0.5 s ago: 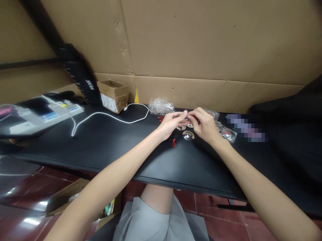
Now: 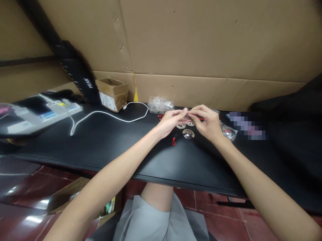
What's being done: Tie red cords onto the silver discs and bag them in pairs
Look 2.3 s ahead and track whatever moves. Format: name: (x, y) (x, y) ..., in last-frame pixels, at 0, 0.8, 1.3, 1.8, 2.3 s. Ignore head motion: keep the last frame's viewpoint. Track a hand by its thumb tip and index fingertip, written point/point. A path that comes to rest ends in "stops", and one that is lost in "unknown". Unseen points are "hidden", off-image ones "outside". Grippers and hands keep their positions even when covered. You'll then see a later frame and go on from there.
left hand: (190, 108)/(191, 114) (188, 114)/(189, 115) (186, 114)/(187, 117) (186, 118)/(186, 119) (183, 114)/(183, 115)
right hand: (191, 114)/(187, 115) (188, 115)/(191, 108) (187, 115)/(189, 107) (186, 123)/(183, 111) (184, 123)/(185, 114)

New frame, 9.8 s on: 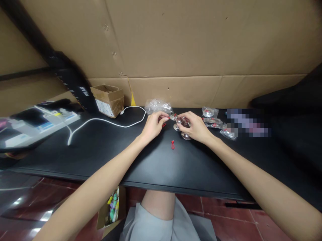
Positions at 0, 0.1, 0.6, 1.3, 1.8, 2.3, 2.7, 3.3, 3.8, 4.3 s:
red cord: (166, 121) (164, 120) (173, 119) (171, 119) (171, 121) (174, 118) (176, 120) (176, 120) (169, 122) (173, 119)
left hand: (168, 118)/(170, 117) (168, 117)/(169, 117) (174, 117)/(175, 119) (175, 120)/(175, 122) (175, 123)/(174, 124) (176, 120)/(175, 116) (175, 119)/(176, 117) (176, 121)/(175, 121) (175, 122)/(177, 123) (176, 121)/(177, 119)
right hand: (178, 125)/(177, 120) (179, 121)/(179, 117) (181, 115)/(177, 115) (180, 118)/(178, 115) (179, 120)/(176, 116) (182, 116)/(179, 115) (184, 115)/(181, 114) (182, 117)/(179, 115) (180, 118)/(177, 116) (180, 116)/(176, 115)

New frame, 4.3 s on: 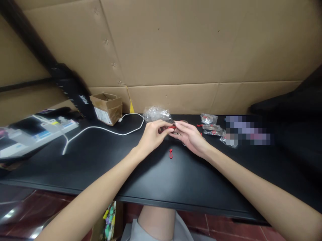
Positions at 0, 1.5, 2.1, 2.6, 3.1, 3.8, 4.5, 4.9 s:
silver disc: (173, 127) (171, 127) (174, 133) (177, 133) (178, 134) hidden hidden hidden
silver disc: hidden hidden hidden hidden hidden (178, 136) (170, 141) (169, 140)
red cord: (170, 127) (168, 126) (170, 132) (174, 130) (178, 128) hidden hidden hidden
left hand: (173, 129)/(174, 127) (175, 131)/(177, 121) (177, 139)/(178, 120) (178, 136)/(178, 130) (179, 133)/(178, 134) (175, 140)/(183, 132) (174, 147)/(177, 141) (174, 145)/(177, 138)
right hand: (177, 123)/(173, 123) (175, 126)/(172, 128) (172, 130)/(172, 134) (177, 129)/(178, 132) (180, 126)/(181, 130) (193, 118)/(192, 120) (175, 131)/(174, 132) (178, 134)/(172, 129)

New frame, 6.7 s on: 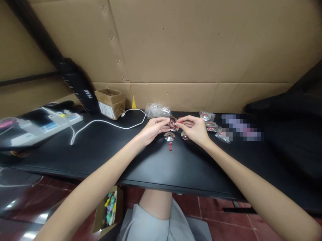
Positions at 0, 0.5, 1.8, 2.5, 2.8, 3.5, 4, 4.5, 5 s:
silver disc: (172, 123) (173, 124) (174, 124) (172, 125) (172, 126) (172, 128) (172, 128) (191, 124) hidden
red cord: (176, 123) (175, 123) (175, 122) (175, 125) (174, 126) (172, 124) (174, 125) (192, 122) hidden
left hand: (172, 120)/(174, 120) (172, 122)/(173, 120) (174, 122)/(175, 120) (173, 126)/(170, 122) (173, 124)/(167, 122) (168, 123)/(171, 123) (170, 123)/(172, 122) (163, 122)/(166, 122) (159, 123)/(162, 122)
right hand: (176, 124)/(178, 122) (175, 125)/(175, 124) (178, 124)/(176, 126) (173, 126)/(172, 123) (170, 133)/(169, 117) (172, 128)/(171, 126) (175, 126)/(176, 128) (193, 121)/(192, 122) (190, 123)/(190, 123)

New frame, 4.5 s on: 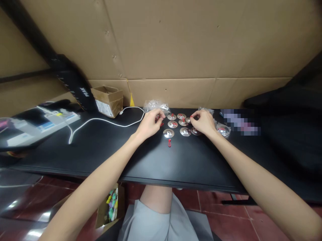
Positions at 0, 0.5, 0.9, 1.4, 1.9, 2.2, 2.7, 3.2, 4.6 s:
silver disc: hidden hidden hidden hidden (183, 123) (184, 123) (180, 121) (175, 116) (173, 119)
red cord: (162, 125) (162, 125) (162, 125) (163, 125) (165, 123) (163, 119) (167, 120) (168, 118) (165, 119)
left hand: (162, 119)/(165, 119) (158, 120)/(161, 119) (158, 123)/(161, 119) (162, 127)/(166, 120) (162, 125)/(166, 118) (162, 122)/(166, 116) (170, 119)/(167, 123) stops
right hand: (192, 118)/(191, 118) (189, 120)/(189, 120) (186, 136)/(181, 129) (185, 135)/(179, 128) (186, 124)/(179, 121) (187, 123)/(179, 118) (179, 120)/(179, 118) (178, 117)/(178, 115) (174, 119)/(168, 120)

